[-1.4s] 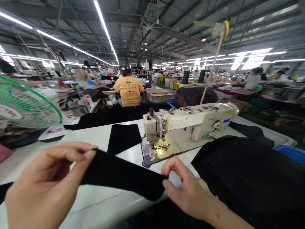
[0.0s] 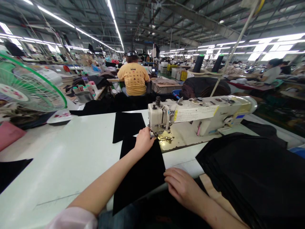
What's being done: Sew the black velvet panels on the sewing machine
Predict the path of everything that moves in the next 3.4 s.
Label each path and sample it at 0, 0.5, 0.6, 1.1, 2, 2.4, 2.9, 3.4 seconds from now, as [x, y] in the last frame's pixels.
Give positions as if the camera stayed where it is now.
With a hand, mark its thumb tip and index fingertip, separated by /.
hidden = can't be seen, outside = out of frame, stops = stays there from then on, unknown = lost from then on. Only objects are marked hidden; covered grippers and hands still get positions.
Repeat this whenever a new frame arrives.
black velvet panel: [139, 172] [139, 152] [139, 147] [136, 130] [124, 146] [120, 134] [110, 131] [110, 131]
left hand: [153, 139]/[153, 134] [153, 173]/[163, 168] [154, 165]/[161, 162] [151, 143]/[156, 142] [142, 137]/[143, 135] [141, 140]/[139, 127] [144, 141]/[147, 133] [153, 156]/[158, 148]
right hand: [171, 183]/[163, 185] [167, 170]/[159, 167] [165, 164]/[158, 162] [160, 145]/[157, 144] [226, 161]/[226, 159] [228, 173]/[225, 163] [230, 161]/[229, 162] [269, 152]/[266, 155]

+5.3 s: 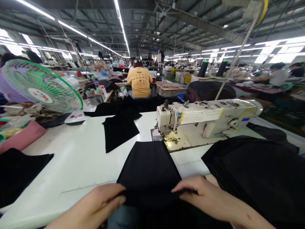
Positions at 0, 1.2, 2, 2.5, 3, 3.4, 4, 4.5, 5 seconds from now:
black velvet panel: [149, 175] [154, 165] [158, 165] [159, 164] [161, 163] [161, 157] [162, 160] [151, 160] [148, 174]
left hand: [127, 188]/[121, 198] [135, 146]/[137, 146] [135, 142]/[133, 144] [135, 143]/[133, 147] [137, 139]/[130, 143] [141, 140]/[129, 145] [138, 146]/[127, 149] [129, 139]/[119, 142] [157, 140]/[158, 139]
right hand: [180, 193]/[171, 191] [180, 149]/[178, 147] [186, 146]/[184, 143] [185, 146]/[186, 144] [186, 145]/[187, 144] [189, 141]/[188, 141] [190, 141]/[190, 138] [184, 154]/[186, 155] [177, 179]/[173, 180]

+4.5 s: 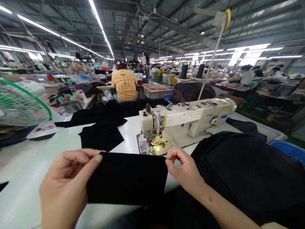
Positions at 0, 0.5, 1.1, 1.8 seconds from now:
black velvet panel: [128, 178] [132, 189] [134, 181] [134, 167]
left hand: [100, 156]/[85, 163] [142, 147]/[143, 147] [147, 144]/[147, 142] [151, 188]/[159, 179]
right hand: [167, 162]/[169, 163] [164, 189]/[159, 191] [166, 187]/[159, 190] [163, 180]/[155, 177]

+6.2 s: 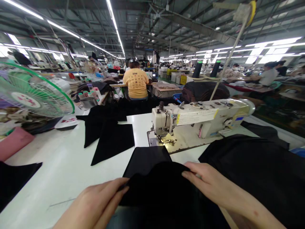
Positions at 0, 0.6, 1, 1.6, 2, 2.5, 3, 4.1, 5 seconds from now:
black velvet panel: [155, 181] [150, 174] [149, 166] [154, 169] [159, 156] [162, 160] [163, 157] [158, 163] [150, 170]
right hand: [182, 174]/[180, 181] [169, 155]/[167, 158] [163, 149]/[160, 149] [180, 149]/[178, 147] [187, 144]/[187, 142] [190, 143]/[191, 139] [193, 143]/[193, 139] [191, 144]/[195, 141] [175, 185]/[171, 190]

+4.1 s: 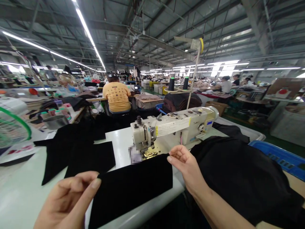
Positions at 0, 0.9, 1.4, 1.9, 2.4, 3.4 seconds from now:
black velvet panel: [133, 188] [131, 196] [134, 189] [128, 171] [123, 153] [89, 154]
left hand: [95, 181]/[77, 192] [138, 161]/[138, 160] [140, 156]/[139, 153] [144, 200]/[152, 193] [139, 167]/[145, 166] [96, 170]/[105, 158]
right hand: [167, 158]/[171, 154] [160, 207]/[155, 214] [161, 202]/[154, 207] [156, 193]/[149, 193] [149, 166]/[144, 166] [206, 165]/[208, 169]

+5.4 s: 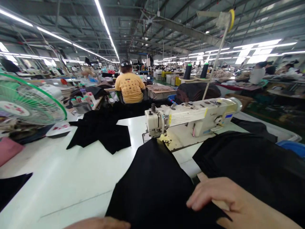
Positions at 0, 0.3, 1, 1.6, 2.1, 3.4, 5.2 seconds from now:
black velvet panel: [152, 188] [152, 180] [154, 166] [161, 163] [162, 163] [171, 162] [139, 164]
right hand: [204, 211]/[192, 210] [176, 174]/[171, 175] [174, 151]/[170, 151] [189, 147]/[186, 143] [187, 148]/[187, 145] [196, 143]/[197, 140] [178, 173]/[180, 165]

